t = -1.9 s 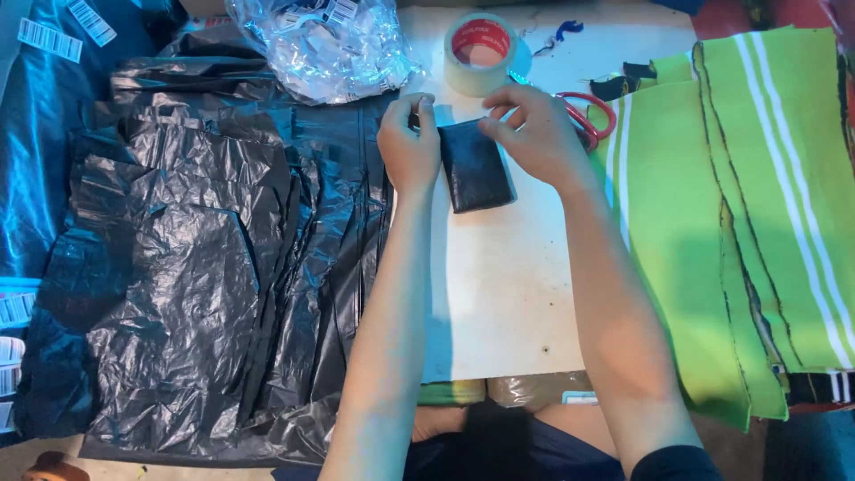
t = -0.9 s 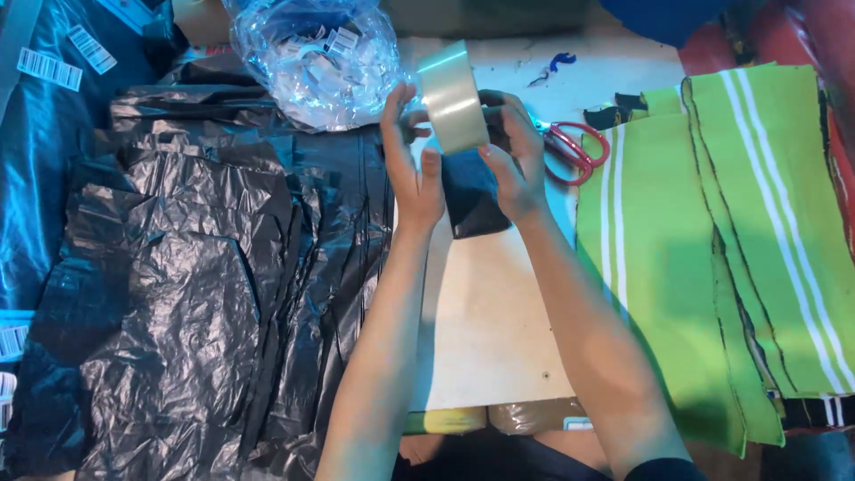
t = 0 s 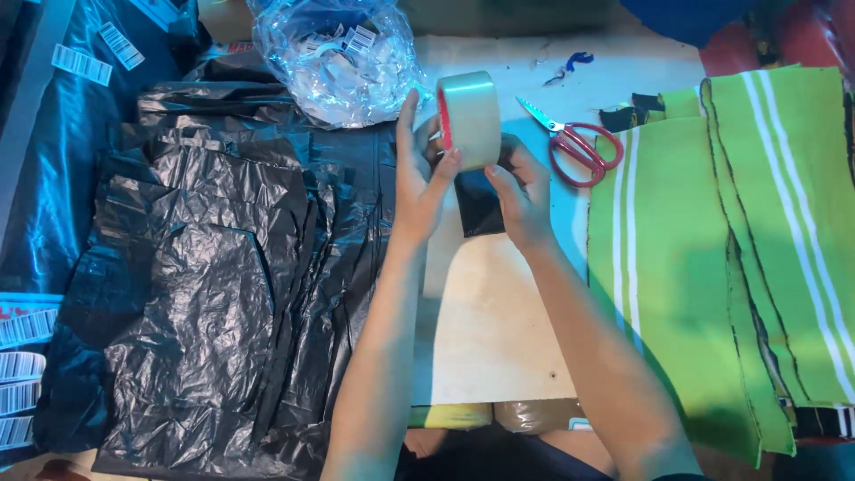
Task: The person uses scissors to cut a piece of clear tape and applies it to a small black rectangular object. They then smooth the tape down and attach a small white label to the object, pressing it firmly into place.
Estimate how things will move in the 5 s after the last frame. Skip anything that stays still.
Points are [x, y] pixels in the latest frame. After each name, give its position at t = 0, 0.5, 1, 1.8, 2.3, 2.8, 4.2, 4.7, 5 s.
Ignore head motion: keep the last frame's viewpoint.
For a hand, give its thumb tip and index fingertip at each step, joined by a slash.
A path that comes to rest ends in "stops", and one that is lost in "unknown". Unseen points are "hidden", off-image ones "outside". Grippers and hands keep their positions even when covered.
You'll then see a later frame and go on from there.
clear tape roll with red core: [469, 120] [470, 111] [449, 106] [443, 118] [455, 125] [460, 119] [455, 117] [459, 114] [446, 121]
left hand: [460, 155]/[413, 95] [461, 175]/[422, 75] [450, 151]/[404, 71] [427, 136]/[416, 101] [442, 145]/[420, 102] [460, 160]/[420, 98] [467, 169]/[406, 97] [484, 183]/[407, 99] [462, 167]/[402, 95]
right hand: [492, 163]/[477, 152] [500, 151]/[487, 135] [476, 148]/[462, 130] [463, 165]/[452, 149] [461, 168]/[447, 145] [474, 152]/[466, 134] [484, 145]/[471, 137] [496, 147]/[472, 107] [478, 156]/[456, 115]

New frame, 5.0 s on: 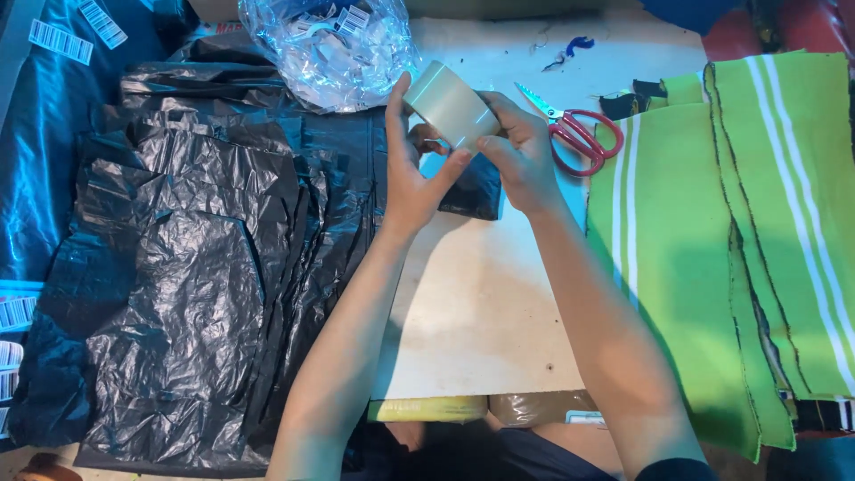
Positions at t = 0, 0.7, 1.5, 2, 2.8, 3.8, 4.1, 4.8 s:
left hand: [467, 156]/[405, 81] [456, 150]/[406, 81] [474, 157]/[406, 76] [475, 158]/[404, 78] [475, 157]/[453, 101] [483, 157]/[419, 85] [481, 159]/[431, 95] [485, 165]/[423, 90]
right hand: [484, 145]/[462, 103] [478, 143]/[472, 142] [492, 137]/[480, 134] [490, 136]/[479, 133] [490, 132]/[475, 122] [482, 145]/[465, 127] [480, 143]/[464, 130] [479, 152]/[460, 134]

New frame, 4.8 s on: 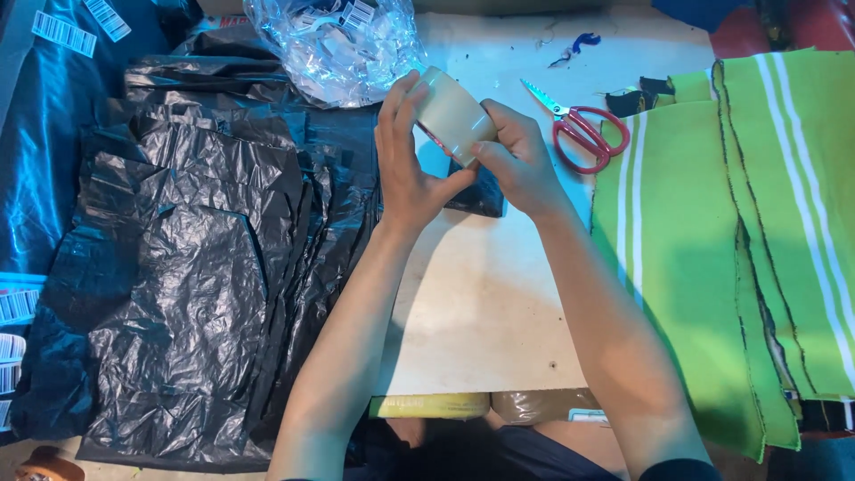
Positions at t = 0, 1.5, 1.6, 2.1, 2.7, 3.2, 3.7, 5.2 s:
clear tape roll with red core: [453, 116] [478, 115] [480, 113] [478, 118] [480, 118] [478, 120] [482, 118] [495, 101]
left hand: [488, 164]/[426, 88] [462, 140]/[440, 96] [460, 137]/[455, 111] [448, 147]/[446, 126] [448, 150]/[446, 124] [439, 147]/[446, 125] [442, 147]/[451, 121] [449, 127]/[449, 124]
right hand: [482, 151]/[464, 133] [488, 134]/[500, 65] [486, 132]/[502, 64] [479, 128]/[495, 68] [477, 127]/[496, 69] [469, 135]/[491, 69] [476, 131]/[498, 68] [478, 116]/[529, 54]

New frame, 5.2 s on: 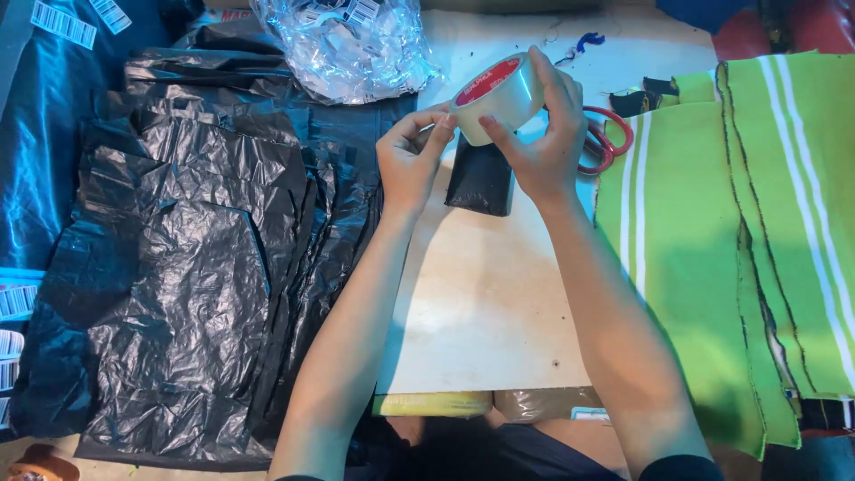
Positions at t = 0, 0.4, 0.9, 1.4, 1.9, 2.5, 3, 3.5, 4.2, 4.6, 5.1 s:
clear tape roll with red core: [497, 99] [496, 99] [490, 101] [504, 93] [502, 96] [539, 90] [528, 89] [524, 90] [526, 95] [535, 91] [510, 87]
left hand: [450, 125]/[450, 122] [447, 125]/[450, 117] [435, 126]/[440, 126] [456, 123]/[455, 105] [453, 128]/[456, 119] [460, 131]/[464, 131] [454, 130]/[451, 127] [459, 136]/[455, 121] [463, 148]/[462, 149] [461, 141]/[455, 140] [435, 126]/[441, 117]
right hand: [480, 114]/[531, 52] [470, 117]/[530, 56] [468, 116]/[530, 57] [477, 112]/[550, 55] [465, 121]/[543, 65] [588, 86]/[567, 55] [575, 74]/[552, 79] [562, 79]/[548, 59] [579, 83]/[554, 63] [604, 66]/[549, 62] [592, 66]/[522, 90]

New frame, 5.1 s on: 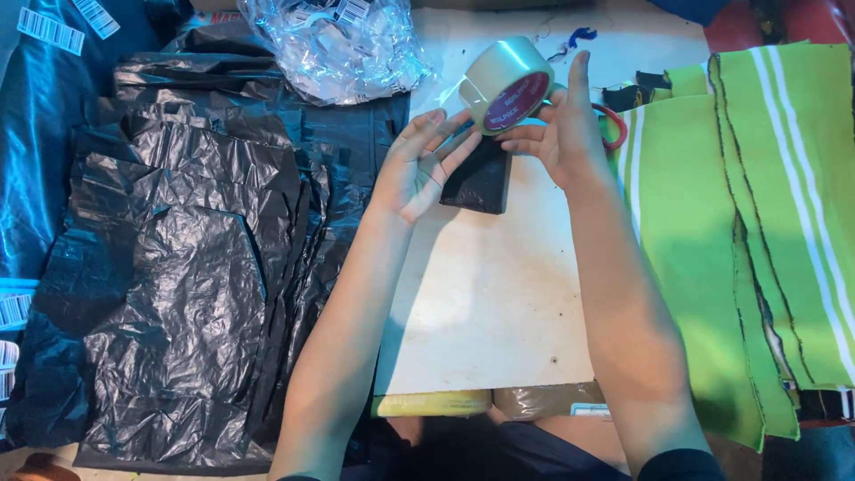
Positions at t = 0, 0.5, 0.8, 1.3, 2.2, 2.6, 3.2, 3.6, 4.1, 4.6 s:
clear tape roll with red core: [506, 86] [459, 72] [456, 82] [454, 81] [467, 60] [473, 71] [460, 88] [459, 89] [480, 79] [513, 44]
red-handled scissors: [605, 130] [567, 125] [553, 131] [536, 118] [496, 142] [486, 141] [464, 154] [467, 155] [505, 121] [548, 107]
cut piece of clear tape: hidden hidden hidden hidden hidden hidden hidden hidden [401, 109] [416, 97]
left hand: [431, 125]/[438, 116] [406, 114]/[410, 108] [410, 112]/[407, 112] [407, 110]/[406, 111] [406, 103]/[410, 105] [413, 109]/[413, 112] [402, 114]/[400, 116] [401, 112]/[399, 114] [386, 109]/[404, 105] [388, 114]/[417, 98]
right hand: [588, 64]/[519, 89] [585, 131]/[587, 105] [561, 145]/[567, 100] [547, 122]/[531, 82] [522, 108]/[463, 126] [502, 107]/[453, 118] [463, 112]/[453, 147] [461, 112]/[454, 151] [499, 103]/[490, 107] [543, 122]/[555, 83]

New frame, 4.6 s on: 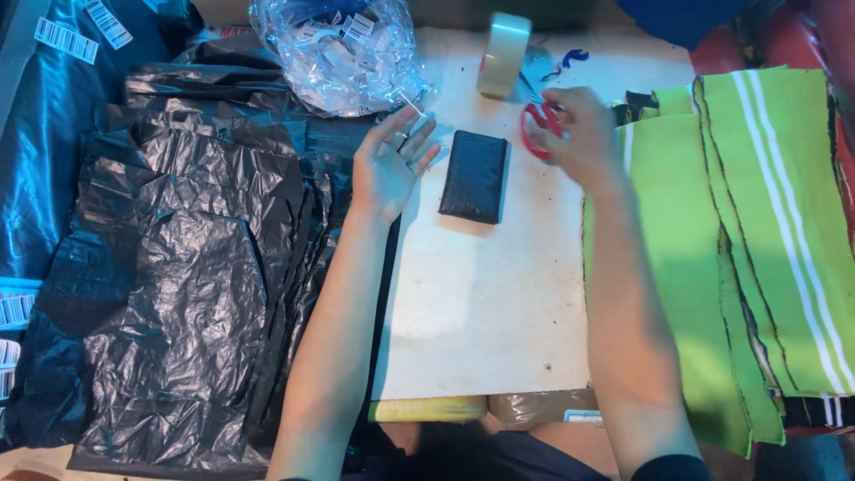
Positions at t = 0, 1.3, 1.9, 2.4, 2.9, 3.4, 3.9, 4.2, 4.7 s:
clear tape roll with red core: [505, 56] [492, 79] stops
small black rectangular package: [474, 176] [474, 176] [473, 179] [474, 176] [454, 129] [458, 140] [474, 160] [483, 170] [473, 181]
cut piece of clear tape: [412, 107] [458, 143] [511, 108] [512, 97] [536, 90] [509, 112] [526, 99] [542, 88] [541, 93]
left hand: [385, 123]/[413, 107] [439, 145]/[465, 124] [467, 168]/[449, 118] [473, 182]/[454, 109] [458, 156]/[431, 97] [476, 158]/[430, 106] [467, 167]/[464, 106] [479, 170]/[475, 124] [475, 175]/[454, 111]
right hand: [535, 130]/[546, 93] [474, 132]/[466, 112] [514, 111]/[523, 73] [515, 109]/[527, 71] [562, 87]/[552, 48] [534, 103]/[476, 85] [559, 88]/[479, 90] [584, 82]/[495, 81] [576, 86]/[503, 79]

